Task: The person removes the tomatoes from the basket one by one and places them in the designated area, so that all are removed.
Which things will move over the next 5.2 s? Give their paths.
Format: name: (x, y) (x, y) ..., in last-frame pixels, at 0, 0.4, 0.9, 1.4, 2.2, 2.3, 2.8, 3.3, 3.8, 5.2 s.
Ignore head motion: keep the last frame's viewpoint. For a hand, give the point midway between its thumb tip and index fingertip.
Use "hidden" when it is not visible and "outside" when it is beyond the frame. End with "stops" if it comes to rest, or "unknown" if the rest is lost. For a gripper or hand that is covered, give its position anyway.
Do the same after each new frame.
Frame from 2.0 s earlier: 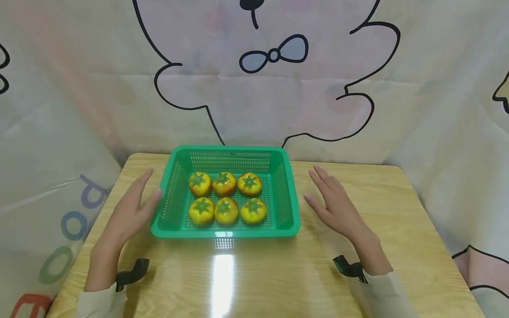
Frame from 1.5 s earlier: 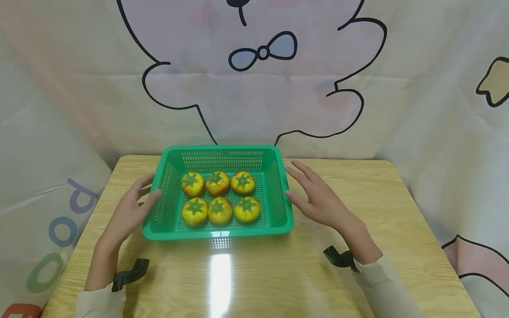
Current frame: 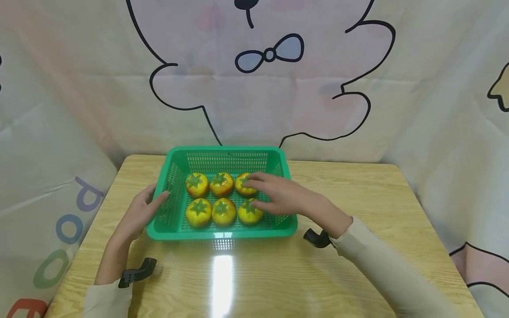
yellow tomato with green calyx: (251, 212) (251, 212) (248, 213) (249, 212) (248, 210) (248, 210) (247, 209) (251, 201) (254, 193) (284, 173)
right hand: (249, 197) (244, 209) (247, 216) (249, 213) (246, 211) (245, 213) (245, 211) (249, 204) (251, 195) (283, 174)

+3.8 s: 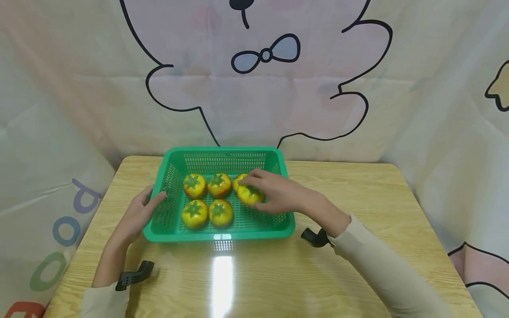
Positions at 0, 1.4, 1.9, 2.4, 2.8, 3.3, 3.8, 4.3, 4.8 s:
yellow tomato with green calyx: (251, 194) (280, 174) (295, 171) (300, 174) (299, 178) stops
right hand: (248, 196) (280, 175) (295, 171) (300, 173) (299, 176) (300, 180) stops

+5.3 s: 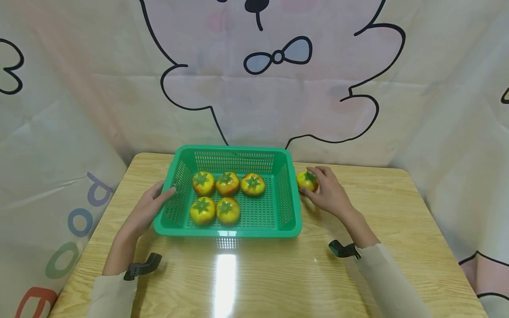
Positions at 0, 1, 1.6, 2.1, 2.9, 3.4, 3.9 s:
right hand: (309, 179) (283, 170) (259, 173) (246, 173) (242, 184) (245, 185) (247, 185)

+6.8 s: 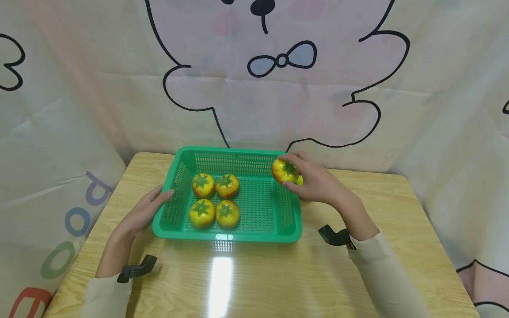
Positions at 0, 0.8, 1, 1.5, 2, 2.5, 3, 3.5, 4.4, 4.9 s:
yellow tomato with green calyx: (285, 170) (310, 174) (317, 174) (328, 177) (331, 182) (332, 187) (329, 188) stops
right hand: (285, 172) (311, 175) (318, 175) (328, 176) (332, 181) (332, 186) (331, 187) (330, 185) (327, 178) (322, 175)

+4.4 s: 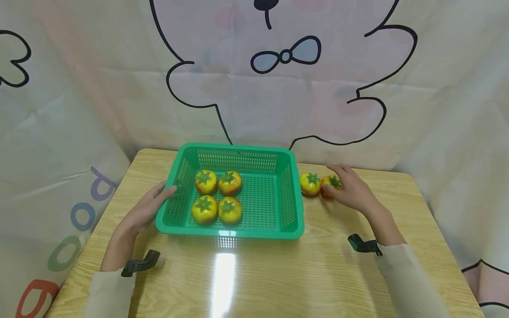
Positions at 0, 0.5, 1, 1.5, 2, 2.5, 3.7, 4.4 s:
right hand: (330, 176) (325, 172) (316, 171) (304, 169) (290, 167) (272, 169) (245, 171) (232, 174)

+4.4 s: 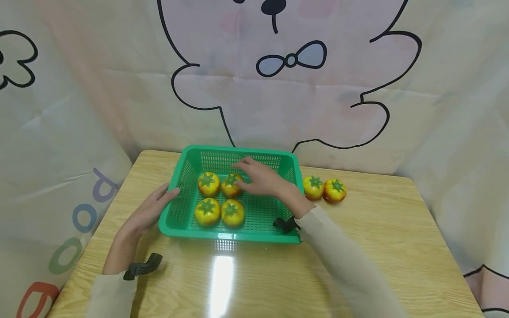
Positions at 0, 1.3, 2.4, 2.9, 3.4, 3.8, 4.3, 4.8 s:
yellow tomato with green calyx: (232, 185) (232, 186) (232, 186) (233, 182) (240, 181) (243, 181) (257, 180) (270, 180)
right hand: (236, 177) (227, 182) (229, 186) (230, 181) (236, 180) (240, 181) (253, 181) (268, 181)

